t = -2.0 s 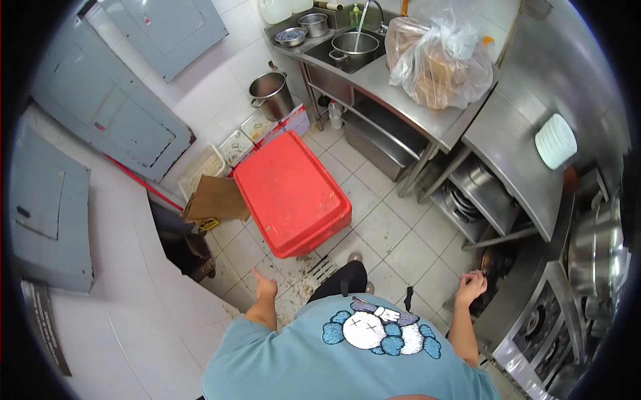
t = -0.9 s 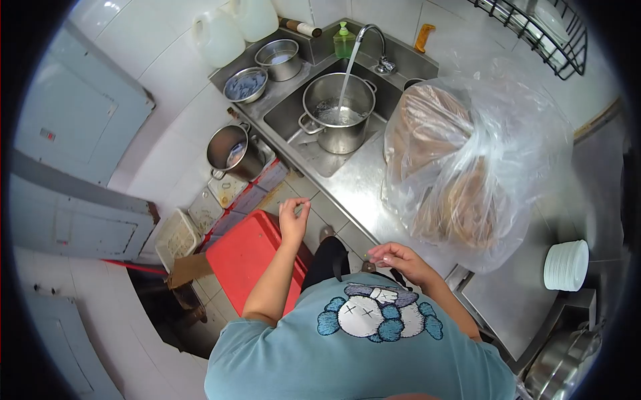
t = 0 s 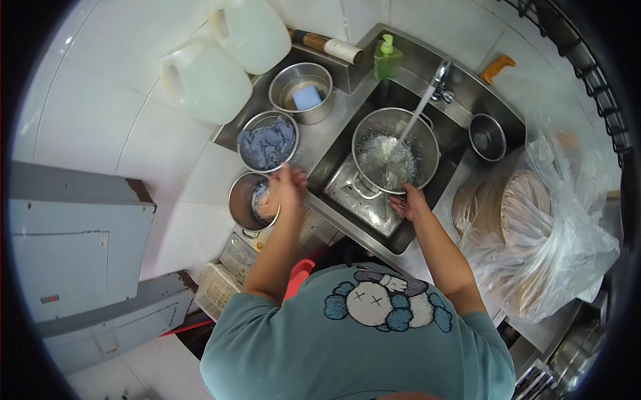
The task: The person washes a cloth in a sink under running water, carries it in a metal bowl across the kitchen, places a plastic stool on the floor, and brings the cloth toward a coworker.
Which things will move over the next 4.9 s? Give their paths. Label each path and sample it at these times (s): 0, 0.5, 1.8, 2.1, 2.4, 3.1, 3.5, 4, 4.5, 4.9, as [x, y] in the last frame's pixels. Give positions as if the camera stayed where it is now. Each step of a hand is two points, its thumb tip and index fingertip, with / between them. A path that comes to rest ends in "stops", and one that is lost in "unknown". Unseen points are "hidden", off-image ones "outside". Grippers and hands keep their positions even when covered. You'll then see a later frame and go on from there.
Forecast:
large steel stockpot: [395, 152] [395, 151] [393, 177] [393, 178] [395, 178] [427, 233] [454, 283] [486, 299] [480, 290] [480, 290]
shallow steel bowl: [268, 142] [270, 141] [288, 149] stops
blue-gray cloth: [267, 143] [268, 139] [287, 149] stops
left hand: [286, 164]/[284, 170] [272, 163]/[284, 163] [346, 196]/[348, 197] [355, 195]/[352, 195] [345, 175]/[345, 179] [383, 134]/[399, 152] [434, 197]/[437, 214] [475, 248]/[478, 253] [277, 133]/[270, 116] [264, 159]/[268, 142]
right hand: [402, 181]/[402, 184] [399, 188]/[406, 186] [431, 149]/[445, 147] [431, 146]/[431, 150] [450, 160]/[450, 168] [482, 293]/[464, 281] [499, 337]/[484, 322] [517, 338]/[510, 327] [506, 361]/[523, 365] [435, 206]/[439, 203]

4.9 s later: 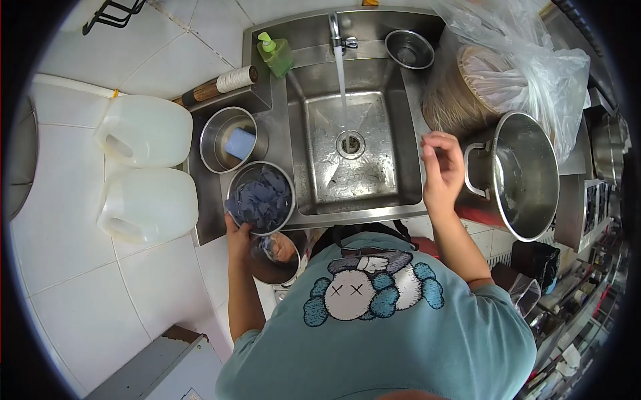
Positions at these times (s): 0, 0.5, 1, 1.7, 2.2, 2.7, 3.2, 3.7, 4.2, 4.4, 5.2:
shallow steel bowl: [260, 198] [342, 145] [354, 139] [340, 135] stops
blue-gray cloth: [258, 199] [338, 146] [351, 142] [343, 114] [356, 94] [355, 117] [354, 101] [359, 93] [330, 115] [338, 104] [355, 95]
left hand: [251, 223]/[240, 206] [327, 159]/[318, 144] [341, 151]/[330, 141] [338, 101]/[341, 91] [349, 100]/[352, 103] [371, 123]/[366, 114] [351, 95]/[346, 96] [355, 88]/[345, 81] [324, 97]/[318, 76] [327, 89]/[327, 78] [341, 89]/[350, 93]
right hand: [428, 149]/[429, 143] [349, 136]/[354, 125] [366, 139]/[367, 139] [346, 99]/[345, 95] [353, 84]/[349, 82] [350, 94]/[339, 99] [346, 91]/[338, 97] [346, 113]/[364, 96] [321, 89]/[323, 83] [335, 89]/[338, 80] [360, 74]/[347, 75]

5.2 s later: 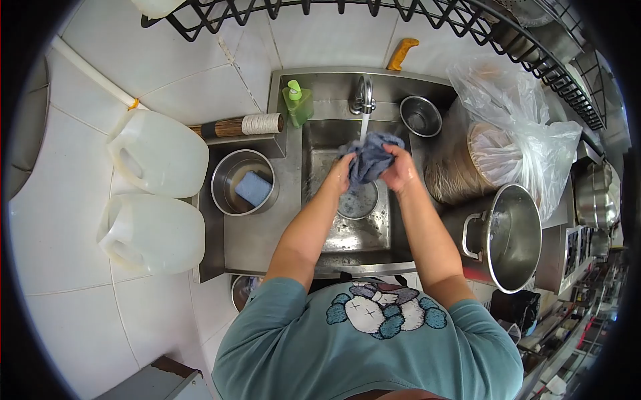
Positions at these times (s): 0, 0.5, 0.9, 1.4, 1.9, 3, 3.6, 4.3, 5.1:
blue-gray cloth: [370, 158] [371, 165] [364, 161] [380, 153] [350, 168] [373, 154] [370, 153] stops
left hand: [358, 151]/[365, 155] [393, 178]/[389, 173] [363, 143]/[359, 148] [371, 145]/[361, 138] [348, 136]/[347, 120] [375, 154]/[375, 145] [376, 153]/[371, 154] [376, 137]/[372, 129] [363, 130]/[364, 126]
right hand: [381, 143]/[369, 141] [366, 141]/[354, 142] [365, 144]/[355, 148] [368, 160]/[384, 148] [346, 131]/[353, 136] [390, 136]/[371, 139] [367, 148]/[358, 146] [352, 156]/[363, 144] [367, 120]/[358, 122]

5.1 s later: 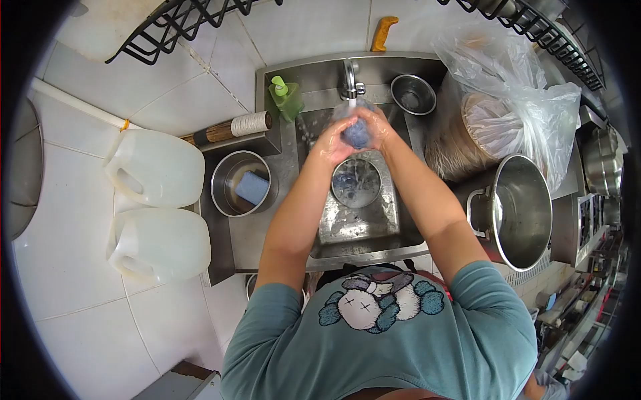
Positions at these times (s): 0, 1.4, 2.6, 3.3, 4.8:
blue-gray cloth: [356, 133] hidden [261, 240] stops
blue-gray cloth: [355, 184] [353, 198] [347, 154] [371, 131] [335, 150]
left hand: [351, 115]/[353, 112] [295, 222]/[293, 204] [385, 160]/[379, 163] [373, 124]/[367, 118] [342, 101]/[339, 111]
right hand: [354, 106]/[346, 109] [352, 186]/[355, 185] [359, 142]/[346, 141] [361, 143]/[376, 128] [339, 158]/[337, 151]

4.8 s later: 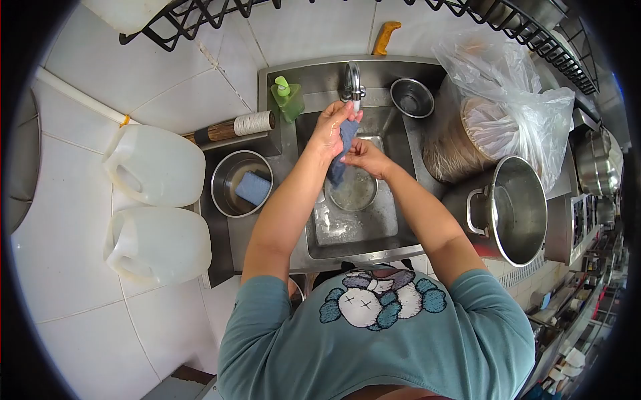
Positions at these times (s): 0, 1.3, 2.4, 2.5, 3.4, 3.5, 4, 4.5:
shallow steel bowl: [352, 187] [352, 187] [352, 187] [352, 187] [353, 190] [353, 191] [340, 202] [342, 202]
blue-gray cloth: [342, 150] [372, 157] [353, 145] [364, 140] [343, 142] [339, 144] [342, 131] [363, 163]
left hand: [348, 102]/[344, 112] [372, 121]/[369, 119] [386, 158]/[377, 161] [374, 139]/[365, 144] [342, 116]/[337, 115] [337, 114]/[332, 112] [347, 111]/[343, 105] [371, 134]/[369, 123]
right hand: [342, 158]/[340, 151] [357, 144]/[365, 141] [359, 134]/[346, 130] [359, 131]/[347, 131] [376, 192]/[376, 185] [376, 188]/[377, 177] [365, 197]/[360, 183] [357, 145]/[364, 130]

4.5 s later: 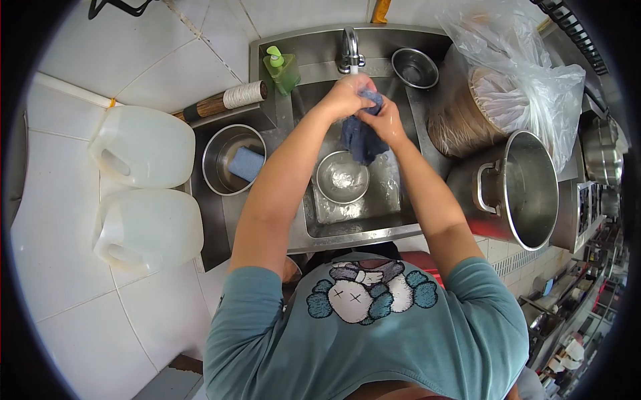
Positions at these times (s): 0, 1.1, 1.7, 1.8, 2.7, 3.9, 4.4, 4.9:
shallow steel bowl: [343, 178] [343, 178] [343, 178] [343, 178] [361, 138] [352, 118] [351, 118] [359, 122]
blue-gray cloth: [255, 216] [255, 216] hidden hidden [268, 208] [378, 106] [380, 105] [370, 113]
blue-gray cloth: [364, 133] [360, 123] [361, 129] [369, 124] [358, 149] [352, 138] [356, 140] hidden
left hand: [372, 102]/[369, 90] [398, 136]/[388, 142] [362, 92]/[356, 100] [367, 96]/[357, 96] [301, 209]/[303, 191] [364, 114]/[355, 107] [351, 135]/[362, 126] [344, 145]/[348, 140]
right hand: [356, 114]/[363, 99] [348, 102]/[340, 106] [373, 122]/[366, 127] [371, 145]/[372, 151] [373, 159]/[380, 139] [370, 137]/[376, 115] [372, 137]/[378, 114] [385, 138]/[386, 115]

